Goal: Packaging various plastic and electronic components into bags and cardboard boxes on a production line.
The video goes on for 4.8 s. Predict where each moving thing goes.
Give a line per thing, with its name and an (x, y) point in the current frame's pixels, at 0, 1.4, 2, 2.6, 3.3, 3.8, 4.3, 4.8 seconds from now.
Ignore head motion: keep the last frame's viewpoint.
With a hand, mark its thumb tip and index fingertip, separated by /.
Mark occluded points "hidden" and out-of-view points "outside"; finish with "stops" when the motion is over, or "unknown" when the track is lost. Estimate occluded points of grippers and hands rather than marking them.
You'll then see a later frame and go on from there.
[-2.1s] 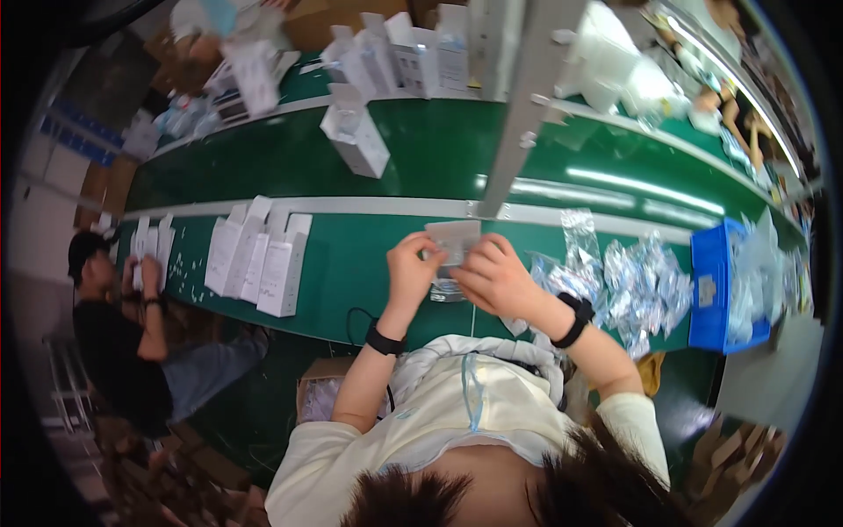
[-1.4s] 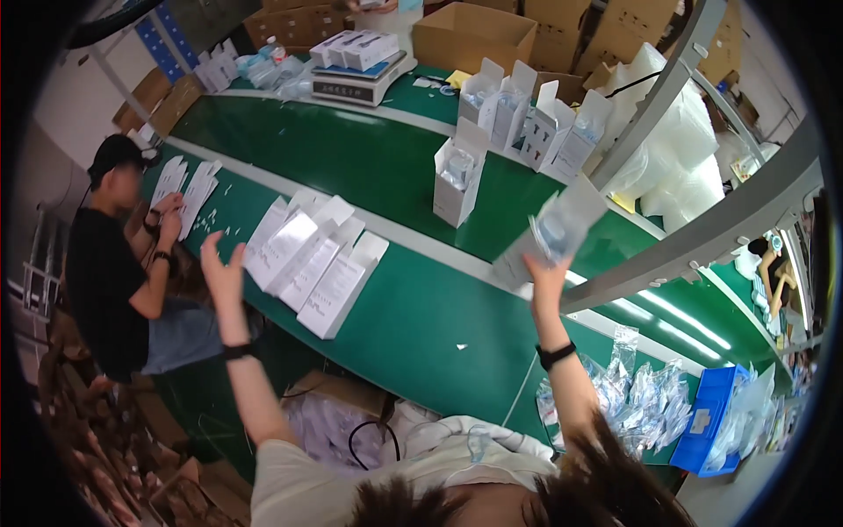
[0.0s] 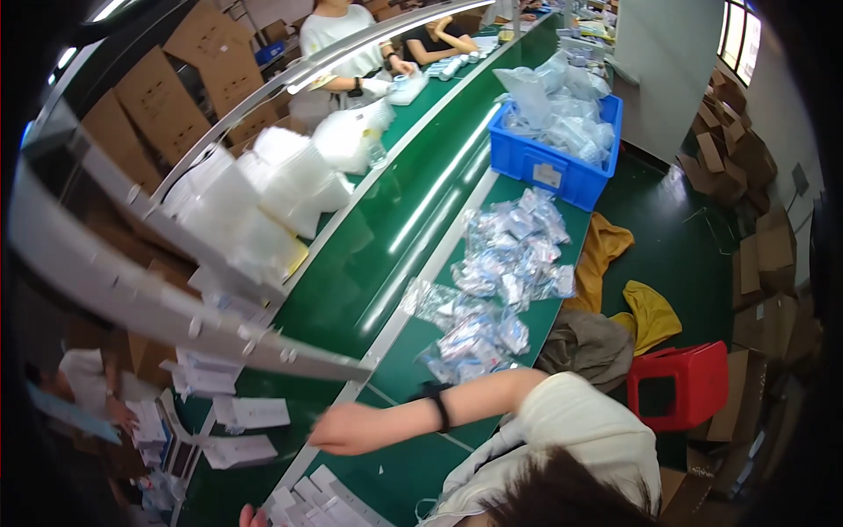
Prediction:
white cardboard box: (345, 501) (345, 501) (345, 501) (345, 501) (332, 507) (374, 457) (376, 449) (389, 419)
bubble-wrapped device: hidden (517, 120) (509, 108) (415, 235) (437, 352) (431, 351) (423, 335) (364, 361)
left hand: (278, 524)/(250, 516) (512, 120)/(511, 89) (510, 122)/(502, 92) (443, 233)/(395, 211) (340, 484)/(301, 485) (403, 447)/(366, 433) (389, 446)/(351, 419) (411, 414)/(354, 415)
right hand: (323, 443)/(315, 437) (554, 128)/(535, 112) (543, 112)/(530, 92) (445, 220)/(405, 168) (447, 379)/(415, 343) (422, 340)/(413, 331) (424, 312)/(414, 305) (349, 349)/(368, 294)

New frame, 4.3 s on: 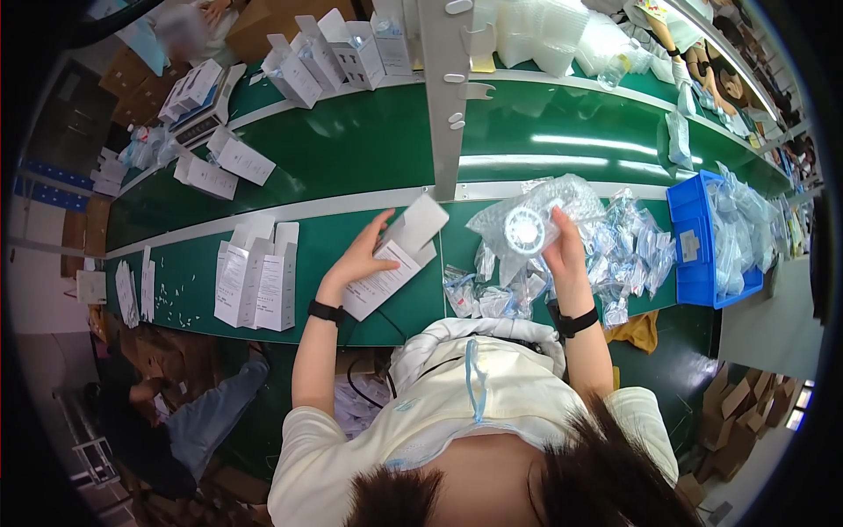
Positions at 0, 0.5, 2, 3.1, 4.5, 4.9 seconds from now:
white cardboard box: (393, 260) (448, 251) (389, 234) (365, 222) (273, 154) (273, 154)
bubble-wrapped device: (529, 221) (497, 191) (394, 236) hidden hidden hidden
small clear accessory bag: hidden hidden (486, 260) (375, 231) hidden hidden
left hand: (400, 268)/(395, 216) (457, 265)/(420, 218) (399, 249)/(384, 232) (361, 228)/(356, 228) (273, 504)/(317, 504) (485, 305)/(490, 254)
right hand: (553, 209)/(546, 195) (500, 169)/(558, 153) (501, 250)/(497, 241) (385, 259)/(374, 245) outside (649, 312)/(657, 283)

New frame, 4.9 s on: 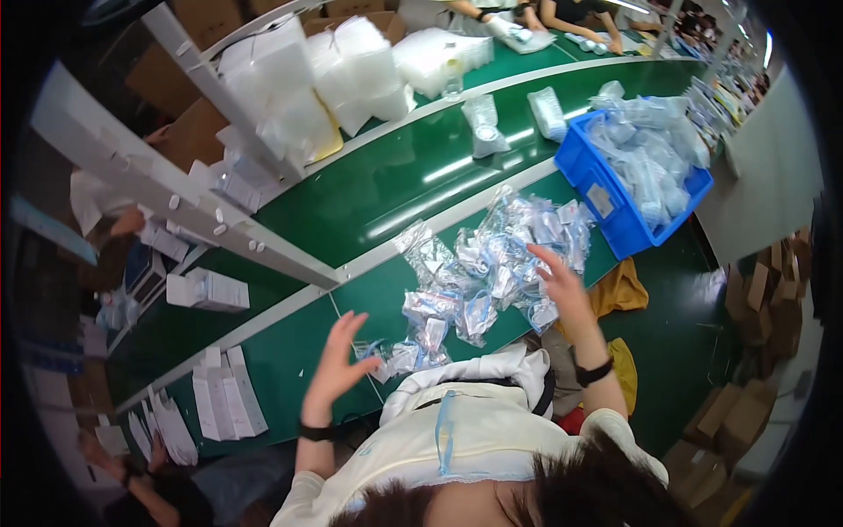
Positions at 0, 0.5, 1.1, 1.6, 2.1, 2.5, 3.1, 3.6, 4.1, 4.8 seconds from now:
white cardboard box: (245, 398) (245, 398) (245, 398) (245, 398) (220, 384) (348, 333) (369, 310) (372, 303) (366, 321) (356, 339)
bubble-wrapped device: (483, 126) (483, 126) (483, 126) (483, 126) (483, 126) (483, 126) (400, 153) (378, 190) (309, 288) (312, 369)
heap of clear accessory bags: (428, 323) (426, 323) (469, 269) stops
left hand: (371, 373)/(357, 329) (417, 387)/(417, 345) (463, 307)/(458, 272) (297, 372)/(266, 361) (242, 417)/(203, 404) (363, 367)/(321, 330) (379, 335)/(349, 298) (381, 326)/(339, 307) (384, 327)/(341, 319) (367, 363)/(329, 339)
right hand: (542, 305)/(540, 271) (495, 277)/(504, 249) (456, 317)/(457, 285) (438, 315)/(429, 294) (351, 361)/(335, 344) (341, 350)/(345, 305) (410, 181)/(413, 160) (388, 187)/(394, 149) (348, 288)/(372, 243) (435, 274)/(421, 253)

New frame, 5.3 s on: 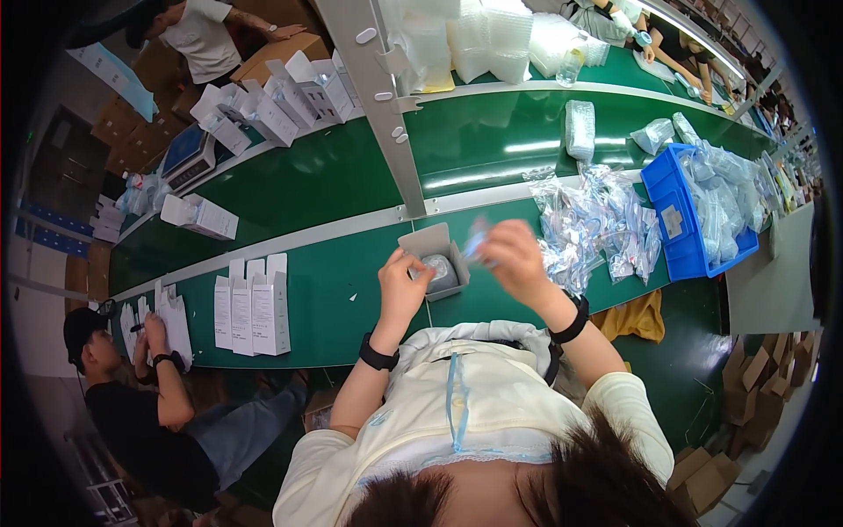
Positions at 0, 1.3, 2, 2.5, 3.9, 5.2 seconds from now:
white cardboard box: (202, 216) (202, 216) (202, 216) (192, 208) (233, 127) hidden
white cardboard box: (437, 263) (424, 270) (345, 255) (373, 280) (306, 197) (259, 249)
white cardboard box: (270, 311) (270, 311) (270, 311) (270, 311) (310, 320) (430, 224)
bubble-wrapped device: (439, 271) (418, 274) (339, 256) (366, 278) hidden hidden
bubble-wrapped device: (580, 130) (580, 130) (580, 130) (580, 130) (580, 130) (497, 124)
small clear accessory bag: (479, 242) (442, 281) (371, 267) (400, 298) hidden hidden
left hand: (429, 273)/(420, 270) (420, 268)/(408, 268) (178, 239)/(150, 256) (207, 211)/(184, 216) (330, 335)/(293, 304) (438, 261)/(408, 222)
right hand: (484, 258)/(483, 241) (460, 297)/(449, 256) (365, 294)/(367, 248) (386, 267)/(381, 266) (316, 248)/(322, 215) (511, 132)/(529, 113)

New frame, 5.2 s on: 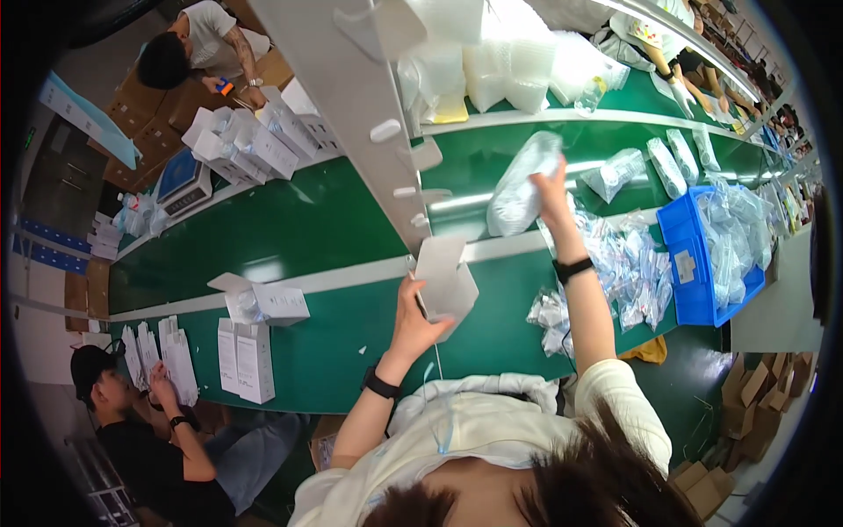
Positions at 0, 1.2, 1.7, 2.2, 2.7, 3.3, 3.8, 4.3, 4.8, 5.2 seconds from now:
white cardboard box: (445, 287) (423, 336) (416, 329) (406, 304) (288, 281) (294, 276) stops
white cardboard box: (254, 364) (254, 364) (254, 364) (254, 364) (265, 361) (419, 328) (436, 340) (500, 317) (503, 313) (499, 309)
bubble-wrapped device: (524, 184) (430, 341) (419, 321) (410, 305) (286, 285) hidden hidden hidden hidden hidden
bubble-wrapped device: (614, 174) (614, 174) (614, 174) (614, 174) (614, 174) (563, 182) (575, 193) (554, 287) (596, 308) (564, 281)
small clear accessory bag: hidden (557, 212) (417, 333) hidden hidden hidden hidden hidden hidden hidden
left hand: (452, 320)/(422, 282) (423, 354)/(413, 346) (411, 328)/(404, 327) (351, 334)/(333, 323) (280, 372)/(251, 358) (426, 364)/(412, 322) (455, 345)/(463, 303) (492, 315)/(486, 276) (517, 318)/(508, 269) (509, 332)/(486, 292)
right hand: (532, 178)/(551, 154) (560, 219)/(557, 195) (433, 351)/(430, 338) (415, 335)/(418, 278) (316, 307)/(309, 255) (570, 170)/(594, 167) (591, 181)/(589, 175) (597, 257)/(577, 247) (629, 296)/(621, 281) (562, 267)/(604, 261)

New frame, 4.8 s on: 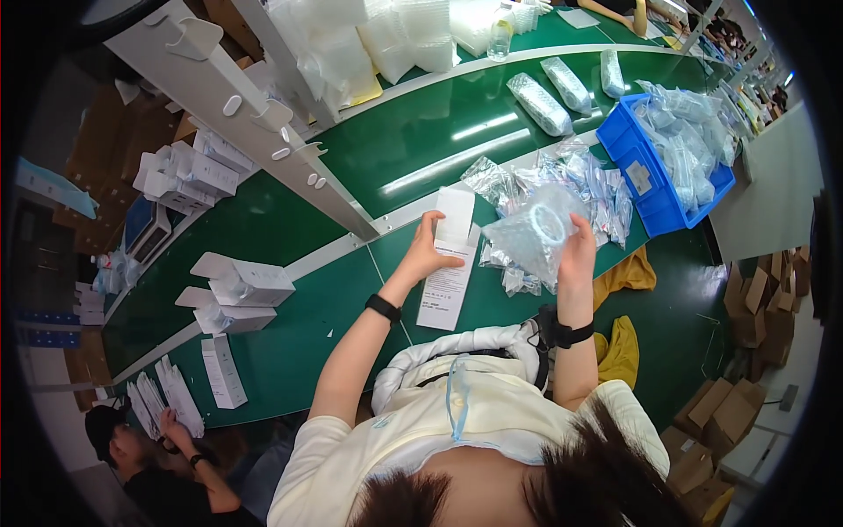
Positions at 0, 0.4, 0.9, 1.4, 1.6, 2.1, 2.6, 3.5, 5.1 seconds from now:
white cardboard box: (448, 263) (436, 259) (423, 246) (402, 249) (403, 251) (404, 247) (397, 252) (304, 255) (254, 280)
white cardboard box: (224, 372) (224, 372) (224, 372) (224, 372) (224, 372) (224, 372) (224, 372) (220, 373) (386, 286)
bubble-wrapped device: (536, 231) (472, 204) (432, 219) (406, 256) (404, 254) (412, 247) (374, 247) (321, 248) hidden
bubble-wrapped device: (540, 104) (540, 104) (540, 104) (540, 104) (540, 104) (540, 104) (540, 104) (540, 104) (450, 122)
small clear accessory bag: hidden hidden hidden (550, 217) (530, 207) (469, 212) (401, 254) (323, 259) hidden
left hand: (462, 264)/(441, 220) (455, 279)/(416, 245) (451, 266)/(413, 249) (421, 277)/(397, 255) (407, 265)/(390, 261) (395, 251)/(383, 252) (397, 250)/(387, 249) (231, 362)/(200, 362) (398, 286)/(376, 249)
right hand: (569, 209)/(558, 198) (477, 195)/(520, 177) (437, 235)/(441, 205) (543, 228)/(550, 217) (544, 213)/(548, 202) (490, 213)/(477, 199) (424, 263)/(413, 256) (328, 297)/(321, 251) (481, 119)/(495, 79)

